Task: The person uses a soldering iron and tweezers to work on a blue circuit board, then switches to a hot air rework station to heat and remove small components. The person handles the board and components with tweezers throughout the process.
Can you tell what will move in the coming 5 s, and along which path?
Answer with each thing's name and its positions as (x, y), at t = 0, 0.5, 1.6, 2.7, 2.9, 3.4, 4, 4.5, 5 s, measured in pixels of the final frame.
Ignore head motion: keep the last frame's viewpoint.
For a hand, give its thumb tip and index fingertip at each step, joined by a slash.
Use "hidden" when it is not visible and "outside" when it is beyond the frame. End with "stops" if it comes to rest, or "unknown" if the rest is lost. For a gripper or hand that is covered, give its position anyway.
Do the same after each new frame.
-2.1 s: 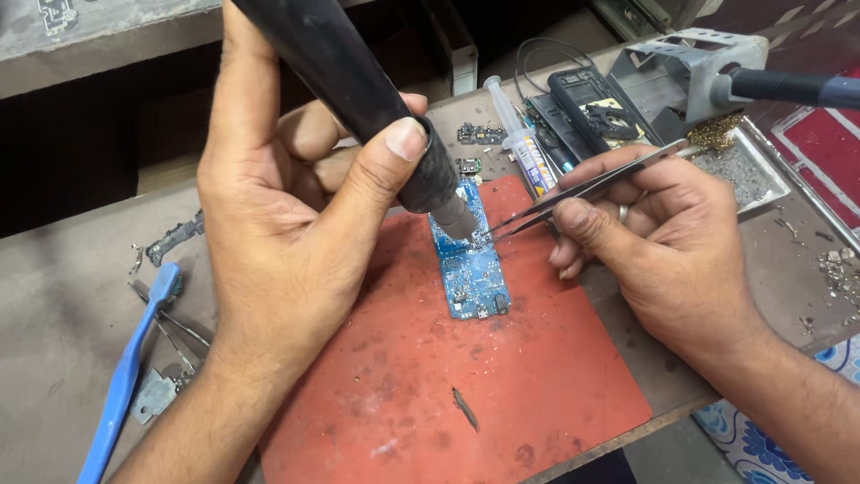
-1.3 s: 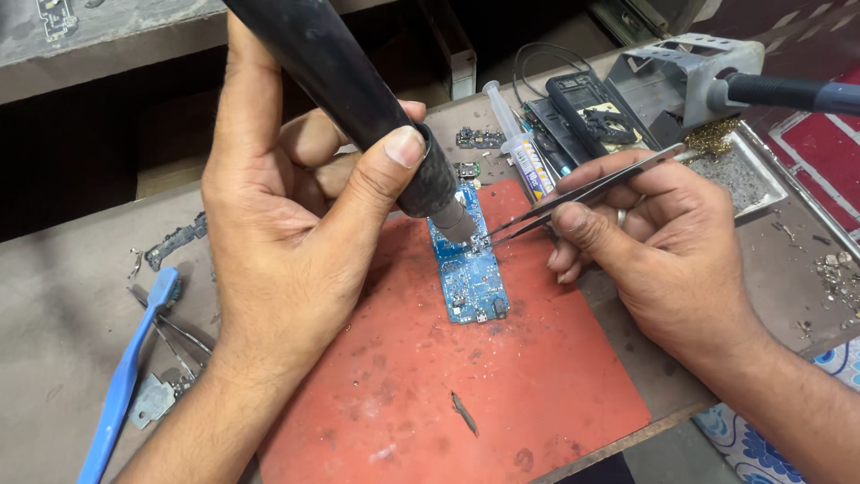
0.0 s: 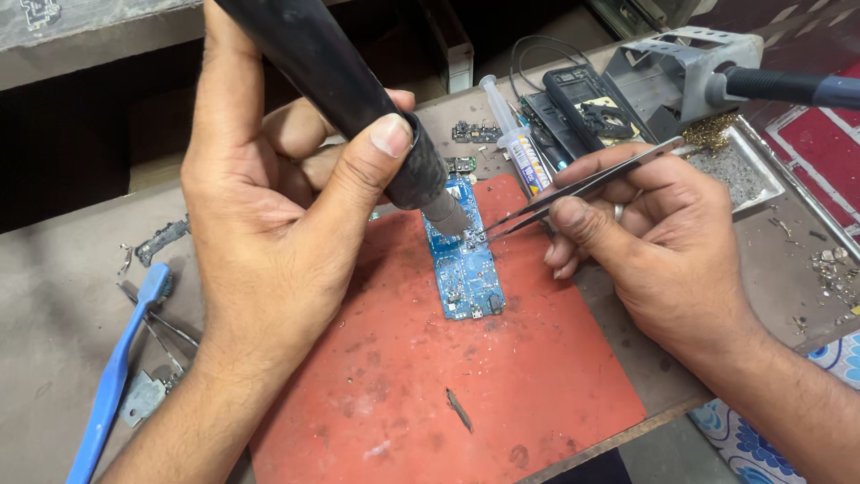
black hot air gun: (336, 77) (342, 78) (342, 75) (357, 84) (345, 79) stops
left hand: (393, 128)/outside (399, 130)/outside (401, 130)/outside (413, 138)/outside (402, 134)/outside stops

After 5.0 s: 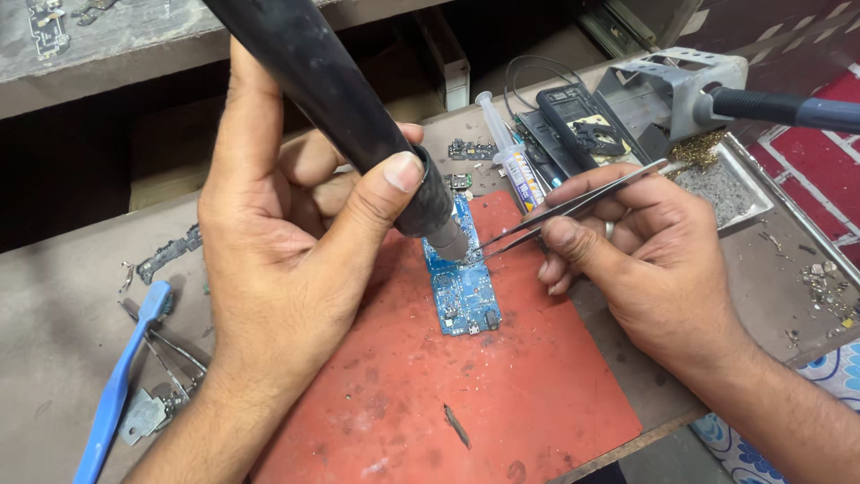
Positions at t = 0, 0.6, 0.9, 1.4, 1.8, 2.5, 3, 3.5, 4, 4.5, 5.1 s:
left hand: (403, 159)/(259, 5) (390, 155)/(240, 0) (401, 160)/(253, 2) (402, 161)/(258, 6) (405, 165)/(263, 5) (403, 157)/(248, 1) (403, 166)/(260, 10) (407, 169)/(263, 4) (402, 164)/(254, 6) (415, 170)/(259, 7) (415, 168)/(267, 11)

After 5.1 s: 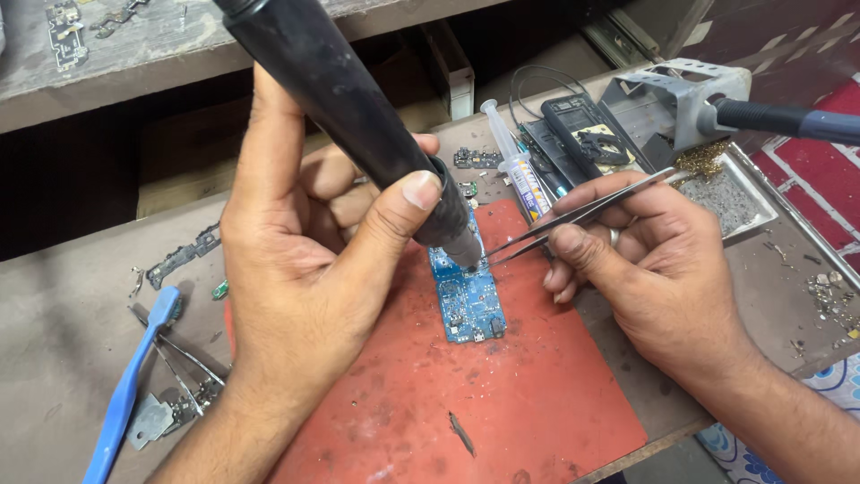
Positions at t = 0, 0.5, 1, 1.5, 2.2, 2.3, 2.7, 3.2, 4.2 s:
left hand: (422, 178)/(280, 26) (415, 179)/(276, 18) (414, 177)/(269, 22) (415, 178)/(272, 25) (420, 189)/(290, 43) (419, 180)/(279, 21) (414, 178)/(272, 25) (413, 178)/(270, 22) (418, 184)/(283, 27)

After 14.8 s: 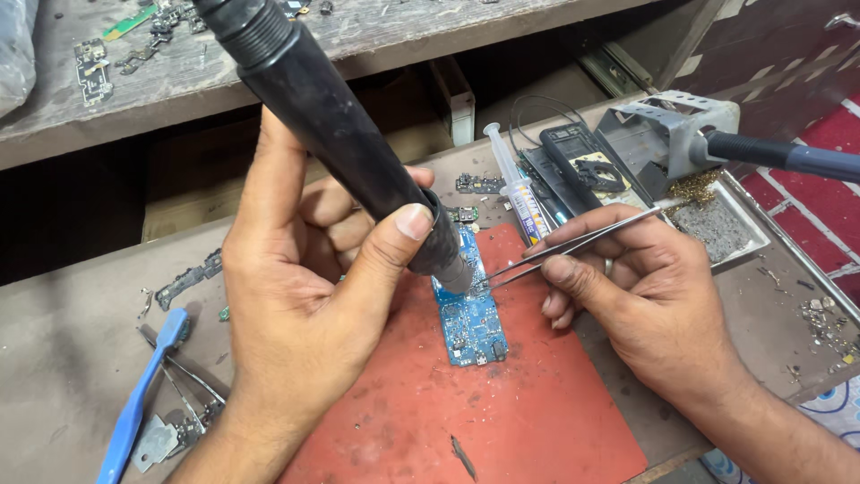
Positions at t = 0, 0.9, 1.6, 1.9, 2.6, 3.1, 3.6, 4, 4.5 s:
left hand: (415, 213)/(296, 67) (412, 214)/(290, 70) (414, 212)/(296, 66) (416, 214)/(294, 67) (415, 213)/(293, 68) (402, 203)/(274, 63) (405, 201)/(279, 59) (411, 210)/(293, 71) (412, 205)/(287, 62)

